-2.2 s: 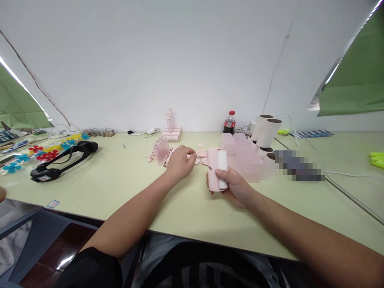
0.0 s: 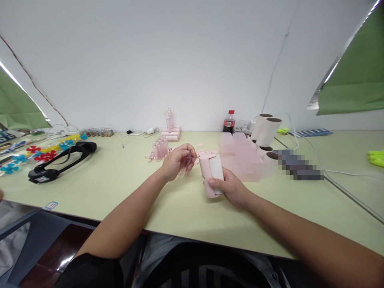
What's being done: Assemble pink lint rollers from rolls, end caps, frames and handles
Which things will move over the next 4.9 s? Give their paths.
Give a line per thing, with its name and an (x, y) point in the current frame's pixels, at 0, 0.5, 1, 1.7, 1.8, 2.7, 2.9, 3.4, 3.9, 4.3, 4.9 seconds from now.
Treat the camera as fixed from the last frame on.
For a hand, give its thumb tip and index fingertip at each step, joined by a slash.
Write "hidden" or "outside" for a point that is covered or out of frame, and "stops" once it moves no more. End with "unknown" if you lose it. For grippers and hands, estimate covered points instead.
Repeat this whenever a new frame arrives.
pink lint roller head with white roll: (212, 175) (210, 178) (205, 188) (219, 171) (220, 171) (221, 170) (219, 172) (214, 173) stops
translucent pink handle: (188, 164) hidden hidden (197, 167) (197, 167) (197, 165) (197, 165) hidden hidden hidden hidden
left hand: (192, 151)/(193, 156) (200, 153)/(199, 159) (205, 162)/(203, 168) (199, 160)/(202, 172) (198, 164)/(200, 172) (207, 173)/(204, 172) (207, 173)/(203, 166) (207, 176)/(205, 169) (205, 175)/(206, 170) (207, 176)/(207, 167) (208, 177)/(209, 165)
right hand: (207, 179)/(207, 176) (205, 184)/(203, 178) (202, 198)/(200, 188) (213, 173)/(211, 169) (213, 172)/(212, 170) (214, 171)/(213, 169) (213, 172)/(211, 169) (207, 175)/(207, 169) stops

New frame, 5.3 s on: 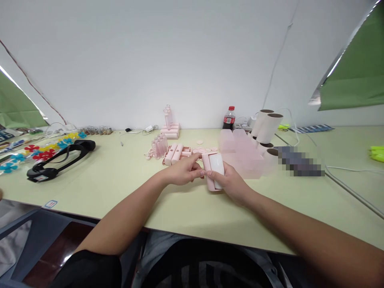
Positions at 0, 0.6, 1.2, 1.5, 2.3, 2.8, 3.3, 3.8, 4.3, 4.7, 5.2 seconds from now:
pink lint roller head with white roll: (214, 171) (213, 171) (214, 170) (217, 167) (222, 165) (224, 161) (223, 159) (234, 160) stops
translucent pink handle: hidden (198, 167) (199, 166) (201, 168) (201, 165) (202, 163) (202, 161) (208, 165) (209, 166) (206, 162) (207, 163)
left hand: (208, 174)/(208, 163) (208, 175)/(206, 151) (210, 174)/(208, 148) (209, 177)/(208, 144) (207, 171)/(203, 169) (207, 167)/(196, 171) (206, 165)/(197, 168) (211, 165)/(204, 171) (212, 167)/(202, 173) (208, 164)/(197, 170) (211, 167)/(199, 173)
right hand: (207, 171)/(206, 165) (206, 171)/(206, 166) (208, 170)/(208, 165) (212, 167)/(211, 162) (214, 162)/(216, 162) (217, 159)/(219, 159) (223, 154)/(219, 157) (220, 166)/(214, 164) (223, 161)/(216, 161) unknown

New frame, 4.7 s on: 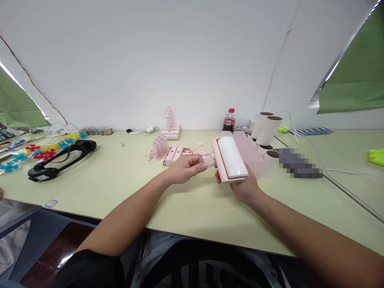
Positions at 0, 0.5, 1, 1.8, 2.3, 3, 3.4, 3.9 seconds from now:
left hand: (208, 165)/(197, 171) (210, 168)/(199, 174) (212, 170)/(200, 177) (212, 167)/(205, 176) (210, 165)/(201, 173) (212, 167)/(203, 176) (212, 167)/(203, 177) (213, 167)/(206, 177)

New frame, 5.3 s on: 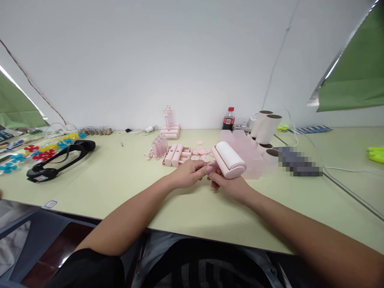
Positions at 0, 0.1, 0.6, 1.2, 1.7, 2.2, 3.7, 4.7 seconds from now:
pink lint roller head with white roll: (228, 160) (228, 160) (228, 160) (228, 160) (246, 152) (257, 155) (260, 160) (261, 164)
translucent pink handle: (208, 166) (208, 166) (207, 165) (208, 165) (220, 162) (225, 163) stops
left hand: (212, 168)/(205, 177) (213, 168)/(206, 178) (212, 168)/(206, 178) (213, 166)/(207, 177) (216, 172)/(211, 181) (204, 158)/(195, 169) (142, 137)/(143, 139) (141, 126)/(140, 133)
right hand: (207, 174)/(211, 180) (207, 173)/(211, 179) (206, 174)/(211, 180) (207, 172)/(210, 178) (212, 163)/(211, 163) (214, 162)/(215, 167) (214, 165)/(213, 165) (214, 165)/(212, 165)

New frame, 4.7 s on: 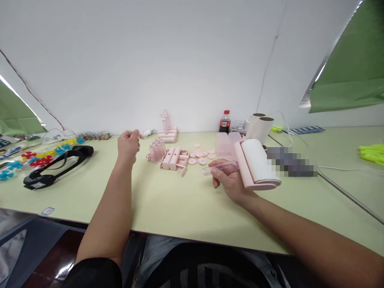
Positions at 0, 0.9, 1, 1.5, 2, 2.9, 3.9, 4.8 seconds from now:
pink lint roller head with white roll: (256, 165) (263, 174) (262, 174) (261, 174) (259, 170) stops
small pink loop end cap: hidden (198, 165) (198, 165) (202, 170) (200, 170) (202, 172) (201, 169) (203, 167)
left hand: (138, 131)/(137, 137) (202, 163)/(197, 172) (202, 162)/(197, 171) (204, 169)/(203, 172) (209, 178)/(207, 171) (209, 178)/(207, 178) (210, 175)/(203, 169) (208, 171)/(207, 168)

